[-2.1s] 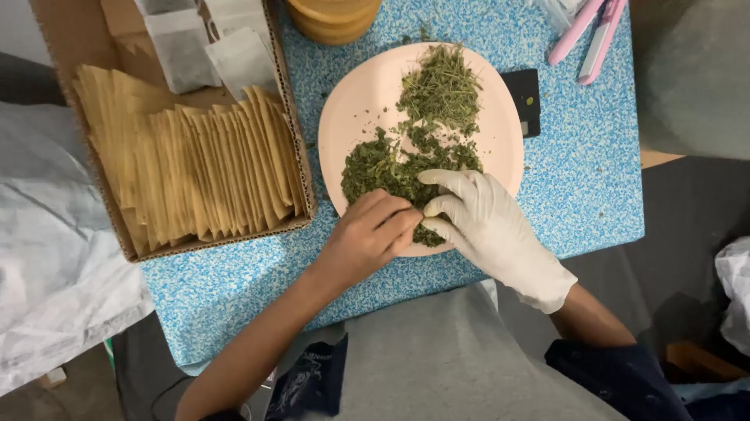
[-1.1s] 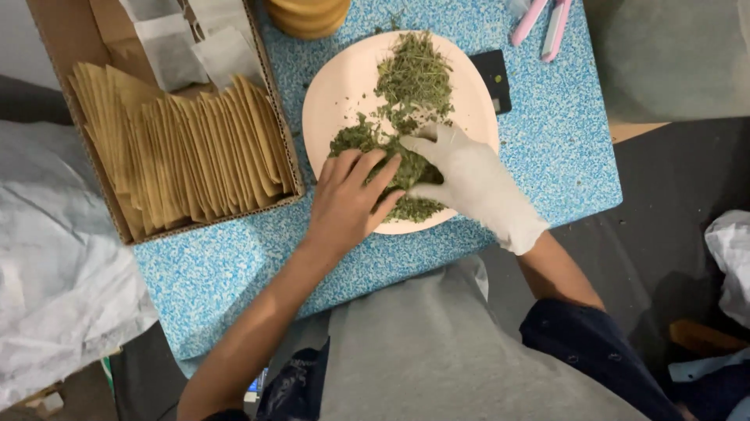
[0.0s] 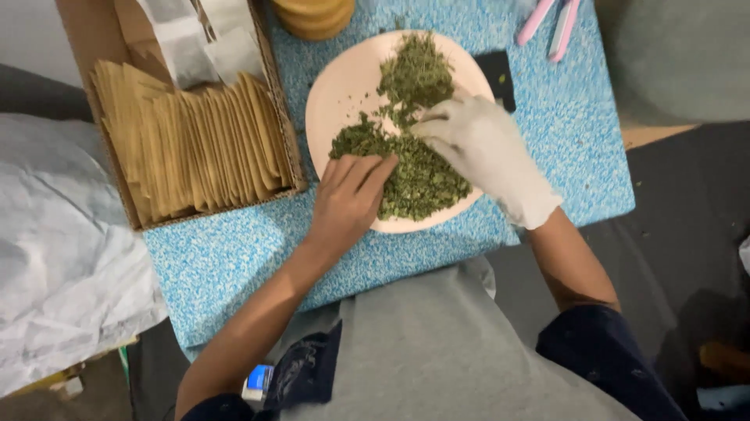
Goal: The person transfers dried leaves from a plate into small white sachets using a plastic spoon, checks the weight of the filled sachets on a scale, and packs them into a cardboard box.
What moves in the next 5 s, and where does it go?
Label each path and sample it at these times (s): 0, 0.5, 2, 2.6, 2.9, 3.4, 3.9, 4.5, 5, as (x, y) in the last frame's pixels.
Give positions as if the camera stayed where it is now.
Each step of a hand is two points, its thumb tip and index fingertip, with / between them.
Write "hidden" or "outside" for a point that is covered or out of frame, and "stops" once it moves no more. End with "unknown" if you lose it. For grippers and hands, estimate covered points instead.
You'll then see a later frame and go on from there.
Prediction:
left hand: (380, 169)/(396, 159) (375, 169)/(390, 158) (391, 179)/(392, 183) (379, 172)/(393, 155) (388, 190)/(397, 171) (379, 191)/(395, 181) (383, 194)/(394, 177) (383, 198)/(396, 183) (387, 199)/(400, 183)
right hand: (421, 141)/(413, 135) (411, 145)/(414, 140) (392, 179)/(396, 170) (420, 97)/(412, 75) (511, 3)/outside outside outside (506, 18)/outside outside

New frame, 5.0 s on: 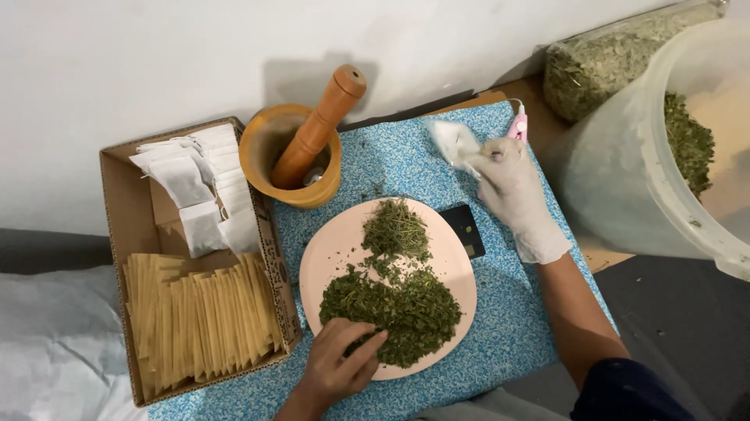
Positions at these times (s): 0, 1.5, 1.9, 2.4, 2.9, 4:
clear plastic packet of sachets: (454, 143) (465, 147) (468, 151) (466, 154) stops
right hand: (480, 167)/(466, 160) (461, 177)/(463, 171) (461, 180)/(465, 178) (465, 190)/(467, 194) (461, 194)/(474, 200) (454, 191)/(460, 181)

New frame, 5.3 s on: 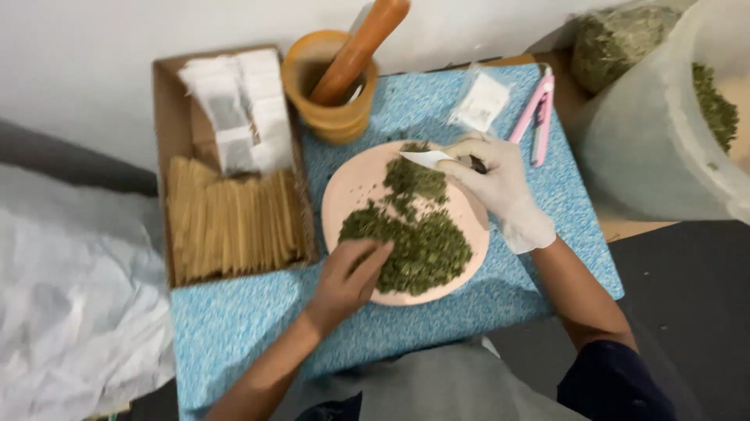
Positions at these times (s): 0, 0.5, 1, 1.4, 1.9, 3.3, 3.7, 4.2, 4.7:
small white sachet: (427, 158) (362, 183) (385, 145) (372, 147) (373, 151) (372, 147) (370, 156) (377, 170) (384, 188)
left hand: (383, 256)/(397, 242) (379, 221)/(371, 212) (388, 156)/(392, 174) (384, 155)/(374, 168) (366, 169)/(360, 158) (363, 150)/(359, 100) (374, 156)/(383, 141) (382, 190)/(379, 140) (393, 191)/(395, 170)
right hand: (435, 165)/(441, 161) (385, 199)/(386, 194) (392, 166)/(398, 147) (385, 165)/(383, 146) (393, 154)/(384, 145) (396, 178)/(381, 148) (390, 163)/(376, 149) (394, 165)/(378, 185) (387, 225)/(401, 209)

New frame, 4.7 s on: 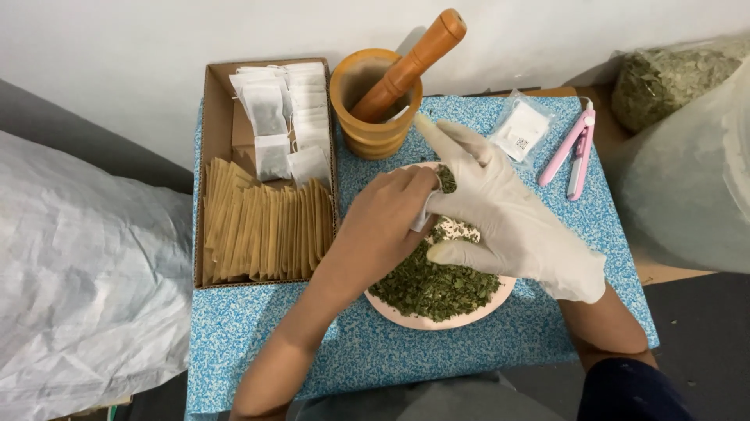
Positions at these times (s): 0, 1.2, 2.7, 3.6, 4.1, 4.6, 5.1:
small white sachet: (423, 213) (434, 136) (433, 236) (434, 232) (442, 223) (438, 228) (432, 239)
left hand: (428, 215)/(435, 194) (432, 171)/(436, 169) (417, 219)/(431, 198) (455, 279)/(454, 205) (461, 267)/(467, 190) (449, 251)/(457, 191) (458, 284)/(452, 209)
right hand: (430, 254)/(439, 235) (462, 223)/(428, 126) (443, 326)/(441, 140) (452, 323)/(442, 129) (452, 313)/(437, 125) (451, 321)/(430, 134) (450, 326)/(427, 144)

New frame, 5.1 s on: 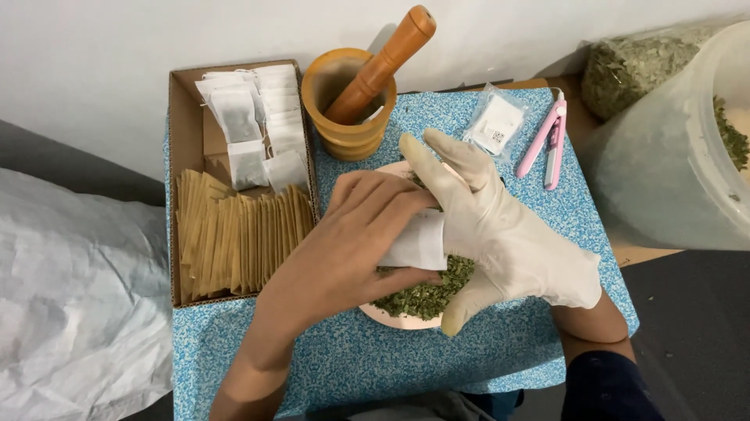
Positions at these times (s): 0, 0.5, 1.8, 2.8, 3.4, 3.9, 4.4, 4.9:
small white sachet: (416, 242) (411, 239) (411, 232) (421, 221) (415, 221) (407, 214) (406, 240) (410, 258)
left hand: (445, 286)/(434, 210) (443, 282)/(434, 207) (428, 263)/(428, 196) (399, 216)/(417, 197) (429, 239)/(428, 205) (421, 229)/(418, 208) (414, 255)/(403, 221) (417, 273)/(403, 237)
right hand: (439, 331)/(405, 147) (443, 325)/(409, 147) (451, 316)/(414, 142) (441, 295)/(401, 144) (437, 215)/(444, 217) (436, 213)/(408, 207) (424, 167)/(420, 156) (391, 92)/(373, 86)

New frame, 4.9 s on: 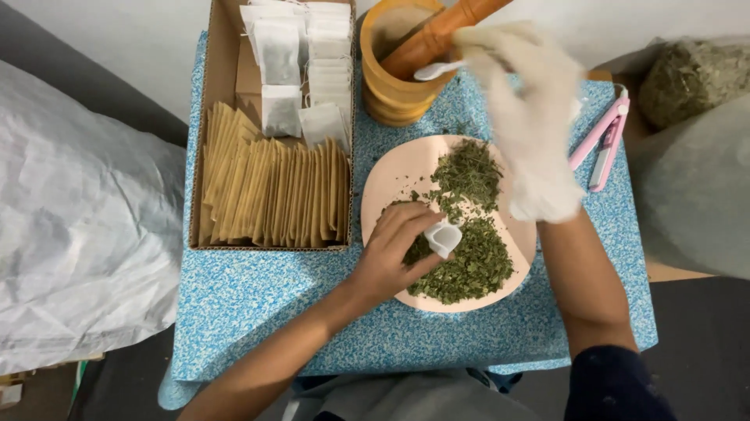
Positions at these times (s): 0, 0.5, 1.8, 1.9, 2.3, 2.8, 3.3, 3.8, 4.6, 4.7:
small white sachet: (443, 239) (427, 221) stops
white plastic spoon: (451, 67) (504, 176) (481, 202) (485, 199) (480, 200) (495, 194) (497, 202) (488, 210) (467, 213) (461, 212)
left hand: (447, 255)/(441, 216) (434, 246)/(423, 203) (434, 244)/(424, 207) (434, 245)/(424, 205) (432, 243)/(425, 204) (435, 242)/(427, 198) (436, 242)/(426, 197) (439, 244)/(431, 199) (439, 246)/(425, 202) (439, 247)/(424, 201)
right hand: (472, 48)/(452, 39) (560, 148)/(541, 136) (520, 167)/(506, 175) (526, 164)/(511, 174) (515, 171)/(503, 179) (547, 156)/(526, 169) (571, 175)/(547, 178) (564, 199)/(542, 196) (505, 204)/(488, 201) (481, 200)/(471, 198)

